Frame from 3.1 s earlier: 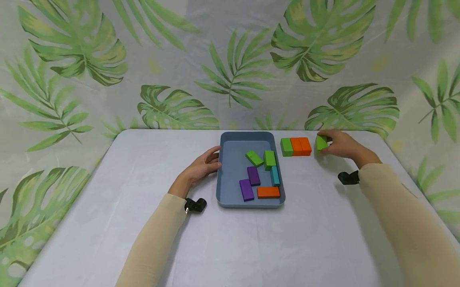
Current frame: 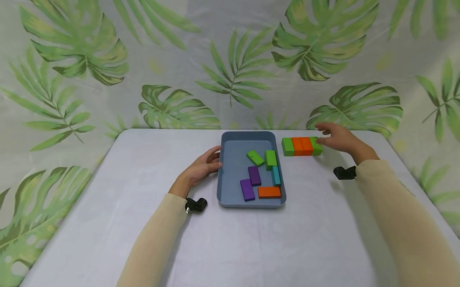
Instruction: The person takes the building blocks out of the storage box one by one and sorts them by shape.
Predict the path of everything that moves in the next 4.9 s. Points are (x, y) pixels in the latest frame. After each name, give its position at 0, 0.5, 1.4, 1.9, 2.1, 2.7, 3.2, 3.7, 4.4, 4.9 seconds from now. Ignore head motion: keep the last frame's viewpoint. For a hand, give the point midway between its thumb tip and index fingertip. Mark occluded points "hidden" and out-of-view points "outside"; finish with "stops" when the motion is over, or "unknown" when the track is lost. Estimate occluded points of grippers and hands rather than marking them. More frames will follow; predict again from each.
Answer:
thick green block: (271, 159) (271, 159) (271, 159) (268, 161) (268, 161) (267, 152) (269, 149) (271, 148) (291, 143) (324, 130)
right hand: (316, 134) (295, 133) (267, 158) (266, 160) (267, 160) (265, 152) (268, 148) (270, 147) (291, 140) (322, 130)

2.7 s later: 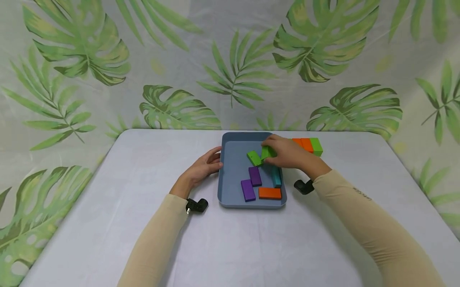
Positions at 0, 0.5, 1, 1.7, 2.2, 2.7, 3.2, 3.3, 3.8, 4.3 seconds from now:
thick green block: (267, 153) (270, 149) (271, 148) (292, 143) (325, 131) (342, 138) (337, 144) (335, 145) (332, 147) (330, 146)
right hand: (265, 153) (268, 148) (271, 148) (292, 141) (323, 131) (340, 136) (335, 142) (334, 143) (331, 144) (331, 146)

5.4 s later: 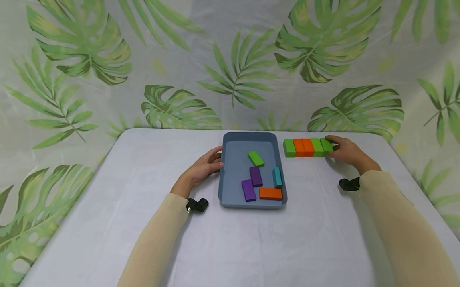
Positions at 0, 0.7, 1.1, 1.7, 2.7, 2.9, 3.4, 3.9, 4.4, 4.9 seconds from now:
right hand: (328, 146) (326, 146) (330, 143) (321, 130) (268, 144) (264, 144) (259, 153) (258, 158) (260, 161) (259, 156)

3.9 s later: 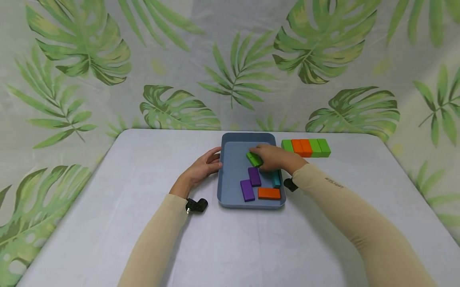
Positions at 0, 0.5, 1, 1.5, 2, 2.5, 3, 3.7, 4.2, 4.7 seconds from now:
flat green block: (254, 159) (257, 161) (258, 157) (280, 144) (295, 154) (298, 163) (295, 174) (296, 179) (296, 179) (297, 184)
right hand: (257, 159) (259, 161) (258, 156) (280, 145) (295, 154) (297, 163) (294, 174) (295, 179) (295, 180) (294, 174)

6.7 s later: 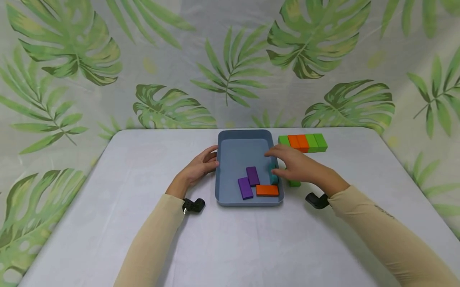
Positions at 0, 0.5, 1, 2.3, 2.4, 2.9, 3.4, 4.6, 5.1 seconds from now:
flat teal block: (273, 175) (273, 175) (272, 173) (268, 175) (267, 174) (275, 157) (282, 144) (306, 149) (313, 165)
right hand: (270, 164) (271, 171) (270, 172) (272, 177) (270, 175) (274, 154) (283, 144) (305, 149) (311, 164)

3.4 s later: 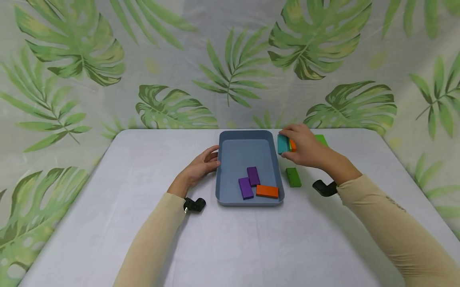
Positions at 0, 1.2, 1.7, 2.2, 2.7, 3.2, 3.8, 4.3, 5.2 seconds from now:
flat teal block: (283, 144) (307, 149) (313, 165) (310, 174) (307, 174) (305, 175) (304, 176) (304, 180) (304, 180)
right hand: (284, 144) (306, 150) (312, 165) (308, 173) (305, 174) (303, 175) (302, 176) (302, 174) (288, 165)

